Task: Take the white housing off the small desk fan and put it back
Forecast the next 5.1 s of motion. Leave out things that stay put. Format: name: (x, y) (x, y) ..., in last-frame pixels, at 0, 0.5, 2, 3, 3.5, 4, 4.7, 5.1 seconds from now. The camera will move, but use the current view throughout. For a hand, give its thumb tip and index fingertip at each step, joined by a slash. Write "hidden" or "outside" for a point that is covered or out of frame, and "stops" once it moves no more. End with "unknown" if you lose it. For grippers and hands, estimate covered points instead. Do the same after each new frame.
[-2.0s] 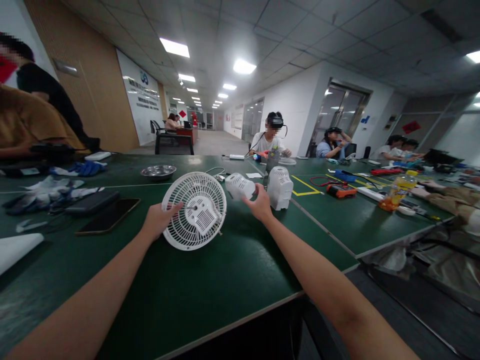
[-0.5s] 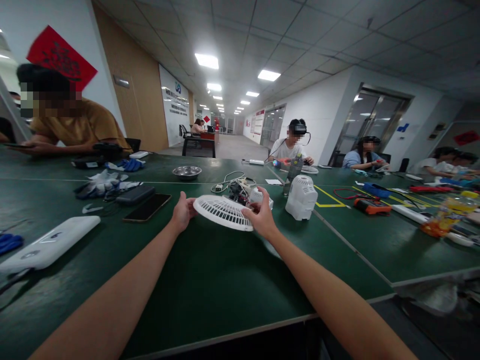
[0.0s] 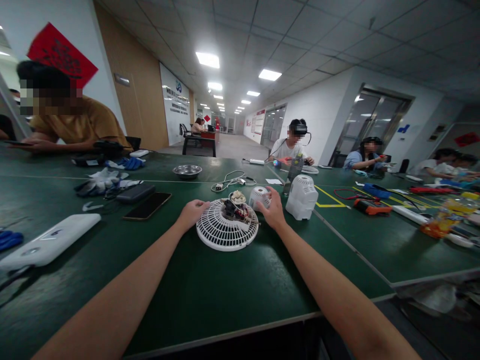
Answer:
white desk fan grille with motor: (227, 222) (228, 223) (227, 226) (226, 238) stops
white vented motor housing: (259, 198) hidden (239, 198) (237, 207) stops
left hand: (210, 203)/(207, 206) (211, 203)/(209, 205) (210, 203)/(208, 205) (230, 220)/(226, 209) (231, 223)/(229, 208) stops

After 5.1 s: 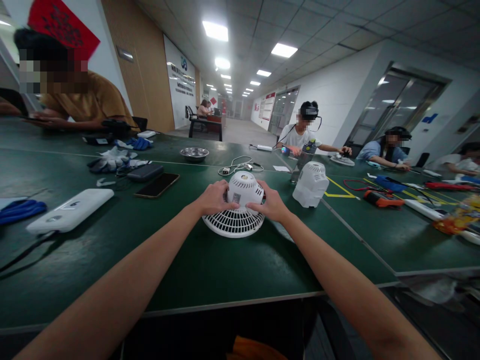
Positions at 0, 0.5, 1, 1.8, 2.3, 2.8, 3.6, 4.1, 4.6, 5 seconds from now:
white desk fan grille with motor: (233, 219) (238, 218) (238, 218) (237, 217) (237, 208) stops
left hand: (239, 205)/(237, 189) (240, 211)/(238, 169) (241, 211)/(242, 175) (240, 214)/(240, 174) (221, 184)/(222, 184) stops
right hand: (249, 204)/(252, 181) (252, 207)/(253, 177) (256, 210)/(252, 178) (256, 210)/(253, 176) (270, 195)/(262, 187) (266, 198)/(260, 194) (265, 200)/(271, 210) stops

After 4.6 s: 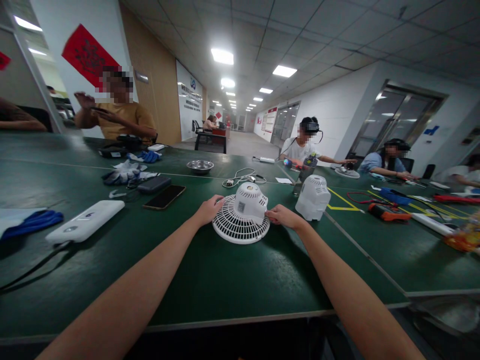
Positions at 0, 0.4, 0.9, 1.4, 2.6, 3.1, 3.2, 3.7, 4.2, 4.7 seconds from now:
white desk fan grille with motor: (241, 221) (241, 221) (241, 221) (241, 220) (241, 221) (241, 220) (241, 220) (240, 220) (246, 202) (246, 207)
left hand: (224, 200)/(224, 198) (224, 199)/(224, 198) (224, 199)/(224, 198) (224, 199)/(225, 199) (224, 199)/(224, 198) (224, 199)/(225, 198) (224, 199)/(225, 198) (222, 198)/(220, 206) (219, 187)/(221, 190) (231, 197)/(228, 199)
right hand: (264, 213)/(276, 220) (264, 213)/(275, 221) (264, 215)/(274, 222) (264, 214)/(274, 220) (267, 215)/(274, 220) (267, 214)/(274, 220) (270, 210)/(273, 216) (256, 219)/(263, 190) (264, 200)/(256, 201) unknown

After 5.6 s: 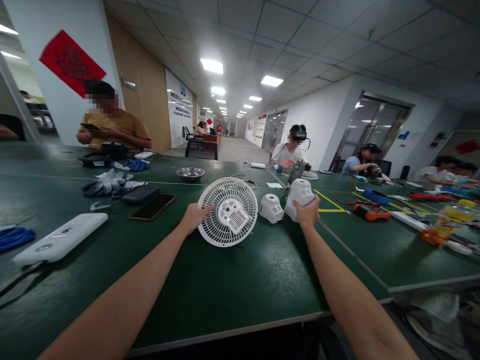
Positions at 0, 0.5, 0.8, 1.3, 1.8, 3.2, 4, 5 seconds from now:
stack of white motor housings: (300, 200) (300, 200) (298, 199) (277, 191) (294, 192) (297, 195) (295, 195) (288, 201)
right hand: (295, 201)/(314, 194) (294, 201)/(313, 199) (291, 205)/(309, 202) (274, 199)/(289, 193) (287, 198)/(306, 194) (299, 196)/(315, 190) (297, 195)/(313, 190) (284, 196)/(302, 184)

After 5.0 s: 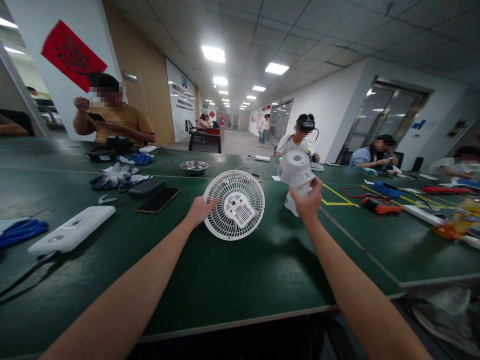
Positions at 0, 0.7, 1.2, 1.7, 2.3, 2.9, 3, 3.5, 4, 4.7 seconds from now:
white desk fan grille with motor: (233, 205) (234, 204) (235, 206) (237, 200) (232, 219) (234, 219) (233, 218) (234, 219) stops
white vented motor housing: (296, 171) (269, 196) (262, 194) (262, 194) (262, 194) (258, 196) (261, 194) (261, 189) (240, 193) (236, 201)
left hand: (219, 199)/(218, 201) (220, 199)/(218, 201) (219, 198)/(218, 200) (214, 189)/(216, 192) (218, 199)/(214, 200) stops
right hand: (291, 188)/(310, 177) (268, 209)/(277, 202) (256, 201)/(251, 207) (258, 198)/(262, 193) (252, 209)/(257, 195) (264, 208)/(270, 190) (267, 202)/(274, 191) (271, 196)/(268, 190) (251, 210)/(264, 182) (248, 215)/(254, 187)

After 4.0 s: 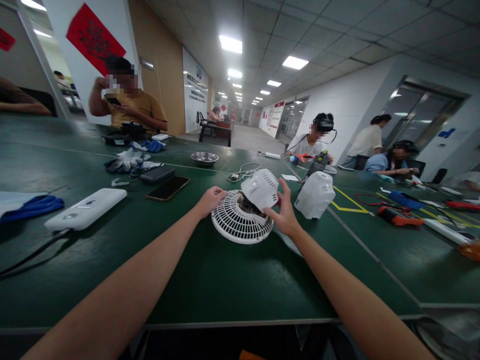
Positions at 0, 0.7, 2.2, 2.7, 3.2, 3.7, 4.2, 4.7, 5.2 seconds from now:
white desk fan grille with motor: (241, 217) (241, 218) (243, 222) (247, 222) (247, 224) (249, 224) (250, 214) (249, 213) (248, 209)
white vented motor housing: (260, 189) (255, 197) (258, 198) (257, 198) (255, 199) (258, 198) (272, 178) (263, 177) (258, 180)
left hand: (228, 192)/(226, 193) (229, 192)/(226, 194) (251, 211)/(245, 196) (244, 205)/(246, 180) (251, 217)/(253, 181) (251, 218)/(253, 182) (256, 218)/(252, 179) (246, 223)/(242, 185) (247, 218)/(245, 183)
right hand: (264, 208)/(279, 179) (260, 213)/(268, 184) (262, 211)/(268, 185) (263, 215)/(269, 185) (264, 218)/(264, 186) (265, 219)/(264, 187) (269, 225)/(274, 199) (273, 245)/(267, 224) (257, 225)/(255, 224)

